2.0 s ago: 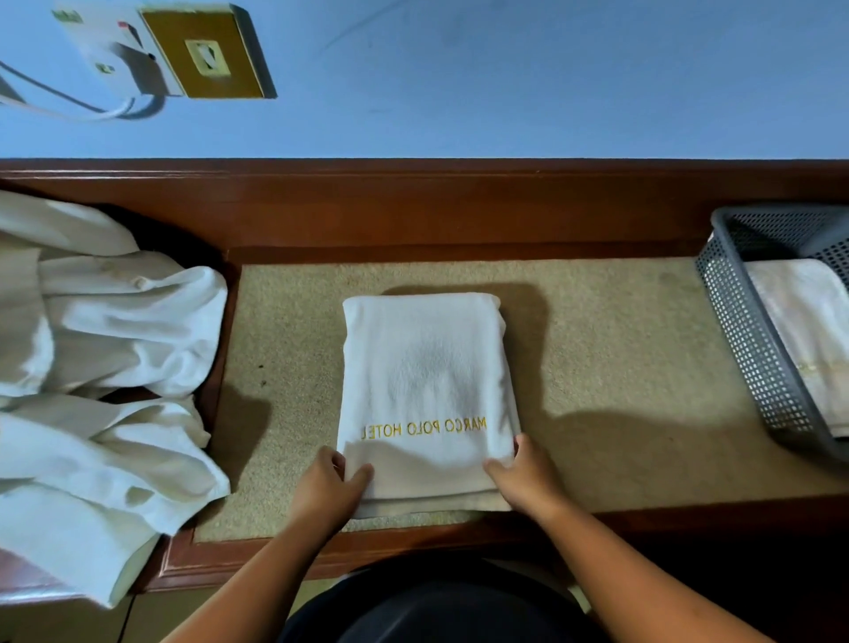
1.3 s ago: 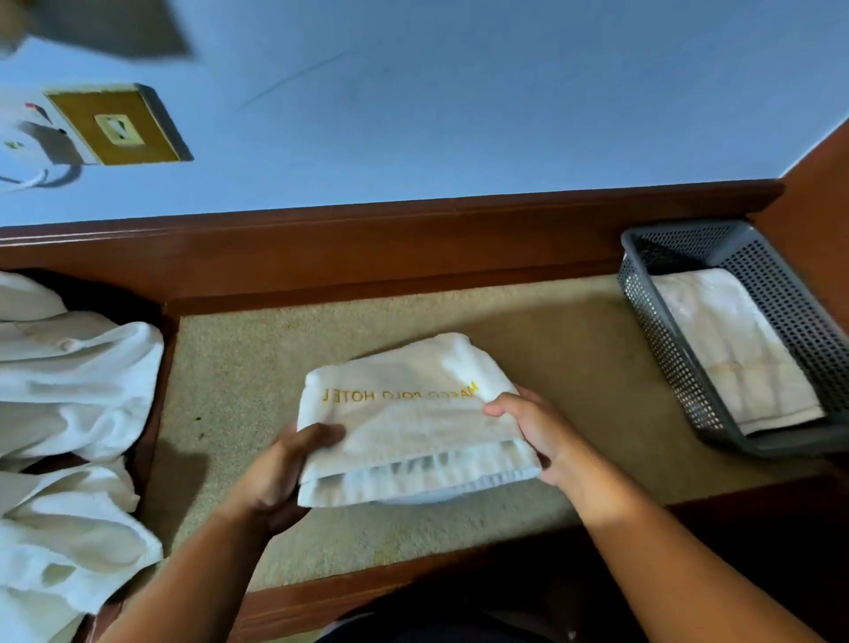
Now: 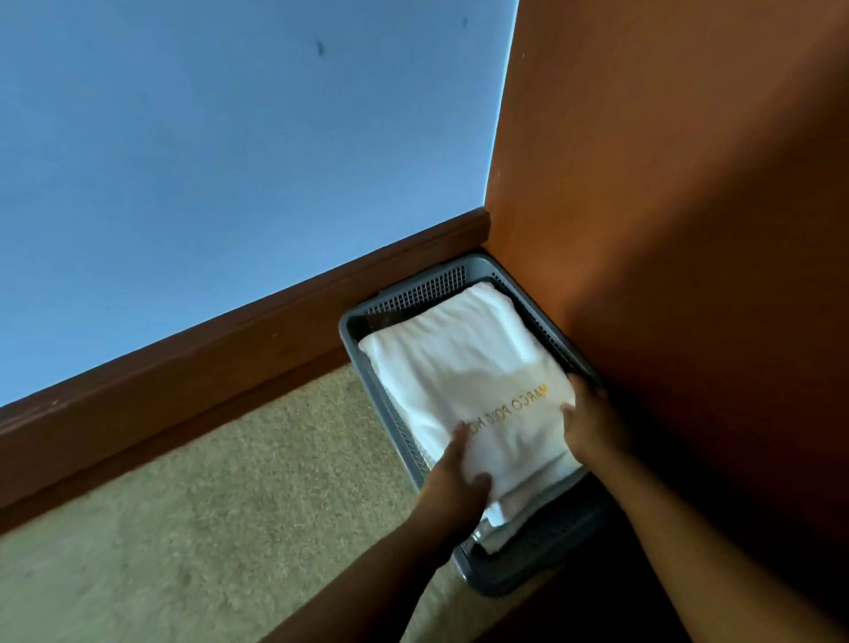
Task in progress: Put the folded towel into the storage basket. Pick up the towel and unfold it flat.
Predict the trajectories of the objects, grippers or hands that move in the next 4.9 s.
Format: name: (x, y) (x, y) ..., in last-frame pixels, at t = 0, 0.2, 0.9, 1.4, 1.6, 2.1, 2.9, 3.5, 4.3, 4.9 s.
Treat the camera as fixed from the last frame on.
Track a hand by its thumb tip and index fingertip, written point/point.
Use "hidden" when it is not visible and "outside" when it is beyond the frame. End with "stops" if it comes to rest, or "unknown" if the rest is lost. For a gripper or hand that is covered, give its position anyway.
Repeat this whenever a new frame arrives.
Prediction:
white towel with gold lettering: (474, 398) (477, 399) (480, 407) (491, 411) stops
left hand: (486, 479)/(467, 420) (491, 494)/(480, 441) (461, 538)/(467, 528) outside outside outside unknown
right hand: (563, 409)/(573, 381) (572, 421)/(583, 380) (530, 474)/(562, 443) outside outside outside unknown

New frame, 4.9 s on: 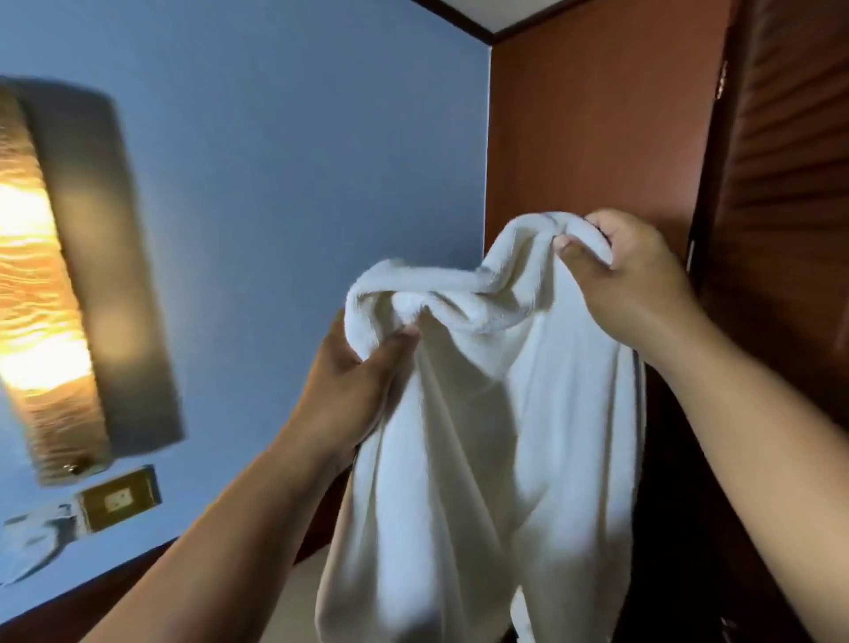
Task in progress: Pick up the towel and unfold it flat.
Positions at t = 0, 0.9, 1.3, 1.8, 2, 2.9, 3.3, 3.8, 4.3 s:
white towel with small tag: (488, 437) outside outside outside outside outside outside outside outside
left hand: (413, 323)/(410, 301) outside outside outside outside outside outside outside outside
right hand: (560, 234)/(573, 254) outside outside outside outside outside outside outside outside

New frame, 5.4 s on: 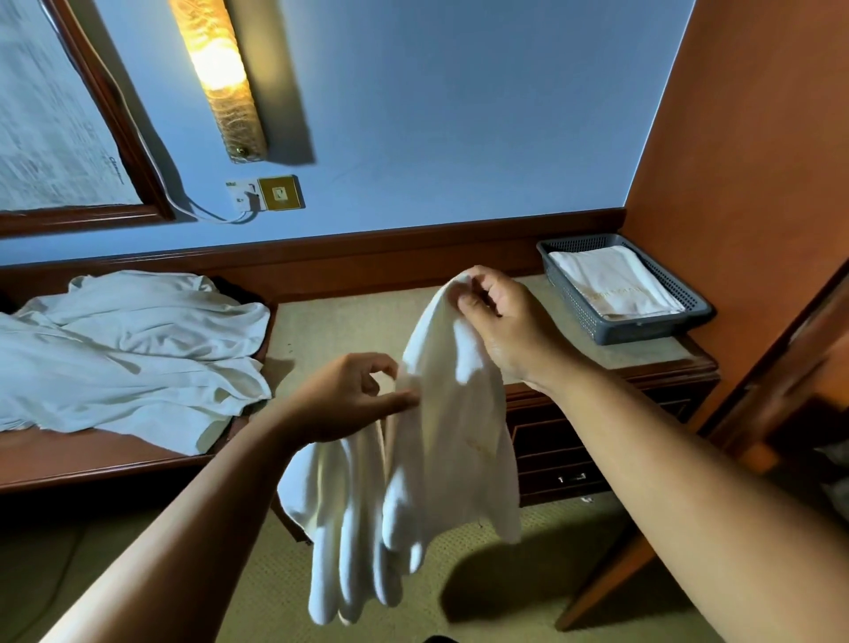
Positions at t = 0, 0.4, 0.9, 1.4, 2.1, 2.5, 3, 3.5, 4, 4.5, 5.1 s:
white towel with small tag: (418, 457) (438, 483) (444, 507) (447, 471) (443, 495) (435, 499) (453, 493) (444, 469) (378, 428) (327, 414) (312, 413)
left hand: (421, 391)/(411, 394) (394, 339)/(393, 355) (444, 368)/(438, 349) (352, 330)/(368, 343) (434, 363)/(445, 351) (436, 358)/(443, 349) (451, 354)/(447, 357) (436, 357)/(434, 349) (348, 288)/(345, 306) (260, 274)/(262, 287) (240, 293)/(245, 306)
right hand: (455, 290)/(448, 299) (448, 311)/(449, 329) (437, 383)/(445, 399) (485, 357)/(484, 364) (459, 343)/(458, 304) (459, 345)/(463, 326) (462, 362)/(470, 359) (465, 351)/(466, 369) (400, 385)/(424, 403) (442, 446)/(462, 447) (458, 432)/(471, 436)

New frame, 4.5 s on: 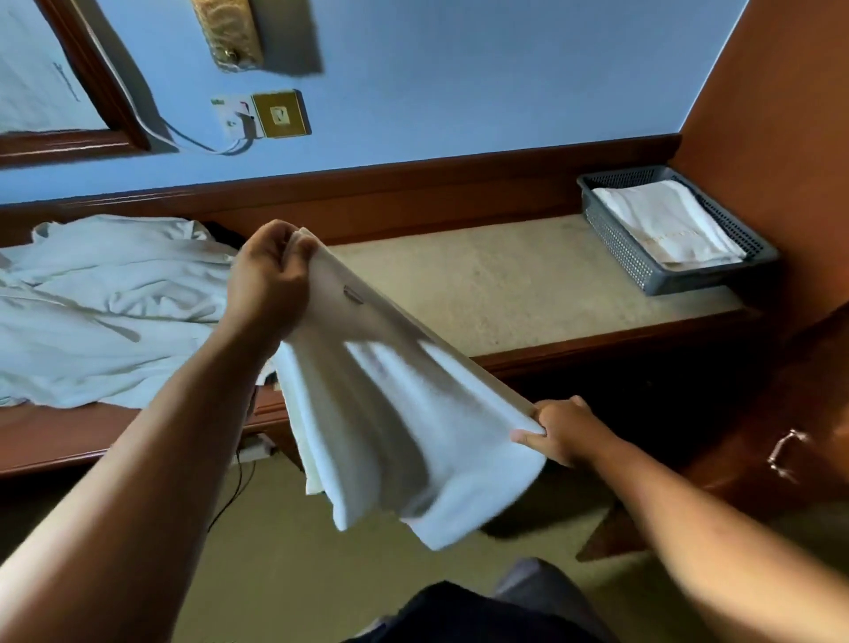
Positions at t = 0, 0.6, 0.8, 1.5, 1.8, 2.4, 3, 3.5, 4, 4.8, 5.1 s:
white towel with small tag: (391, 404) (372, 402) (352, 427) (371, 417) (402, 425) (525, 428) (501, 418) (468, 418) (423, 424) (428, 405) (434, 367)
left hand: (304, 235)/(307, 252) (282, 264)/(289, 281) (381, 298)/(385, 307) (277, 222)/(282, 236) (230, 304)/(222, 282) (485, 373)/(474, 369) (492, 341)/(466, 356) (430, 352)/(418, 342) (368, 345)/(346, 335) (235, 429)/(239, 413) (272, 333)/(271, 318)
right hand: (514, 429)/(532, 426) (526, 410)/(537, 412) (422, 394)/(429, 361) (444, 409)/(436, 413) (467, 375)/(491, 391) (500, 319)/(503, 319) (547, 379)/(556, 359) (556, 403)/(568, 393) (581, 372)/(601, 377) (599, 328)/(599, 325) (617, 244)/(625, 294)

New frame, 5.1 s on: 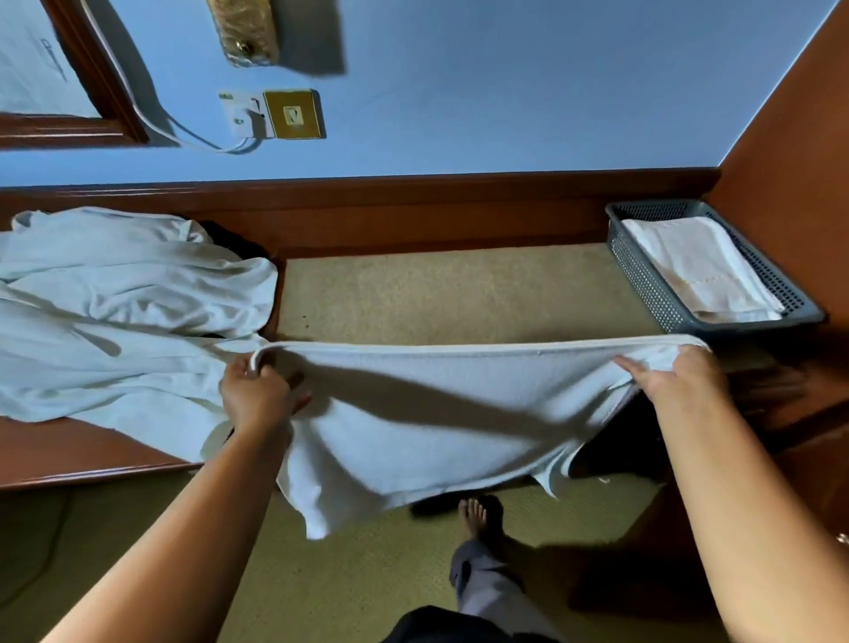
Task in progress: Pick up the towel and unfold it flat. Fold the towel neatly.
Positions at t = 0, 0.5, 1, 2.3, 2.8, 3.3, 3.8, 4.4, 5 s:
white towel with small tag: (444, 424) (463, 305) (449, 330) (435, 309) (499, 344) (508, 351) (508, 364) (507, 368) (507, 338)
left hand: (264, 373)/(265, 354) (329, 197)/(326, 196) (353, 378)/(343, 366) (338, 420)/(329, 424) (496, 443)/(492, 444) (479, 449)/(464, 458) (460, 479)/(446, 481) (469, 519)/(453, 524) (432, 422)/(416, 408)
right hand: (664, 303)/(662, 352) (598, 175)/(605, 198) (471, 311)/(468, 303) (340, 361)/(344, 357) (565, 363)/(540, 352) (534, 429)/(544, 431) (525, 463)/(531, 463) (546, 493)/(547, 486) (527, 406)/(524, 390)

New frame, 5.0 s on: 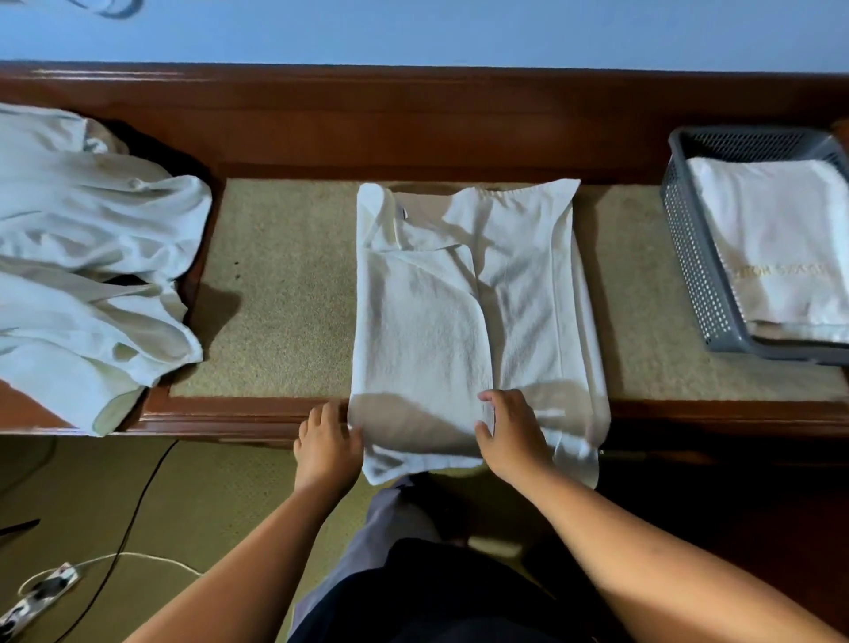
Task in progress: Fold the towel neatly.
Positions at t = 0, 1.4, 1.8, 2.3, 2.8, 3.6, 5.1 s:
white towel with small tag: (474, 329) (457, 289) (466, 299) (481, 303) (488, 299) (484, 304) (485, 309)
left hand: (356, 428)/(343, 406) (383, 193)/(361, 187) (478, 340)/(478, 306) (543, 404)/(553, 359) (518, 365)/(518, 324) (455, 204)/(448, 177) (455, 373)/(441, 333)
right hand: (479, 423)/(482, 398) (460, 226)/(479, 206) (543, 344)/(576, 333) (617, 423)/(638, 415) (619, 387)/(637, 376) (559, 206)/(580, 214) (596, 380)/(640, 379)

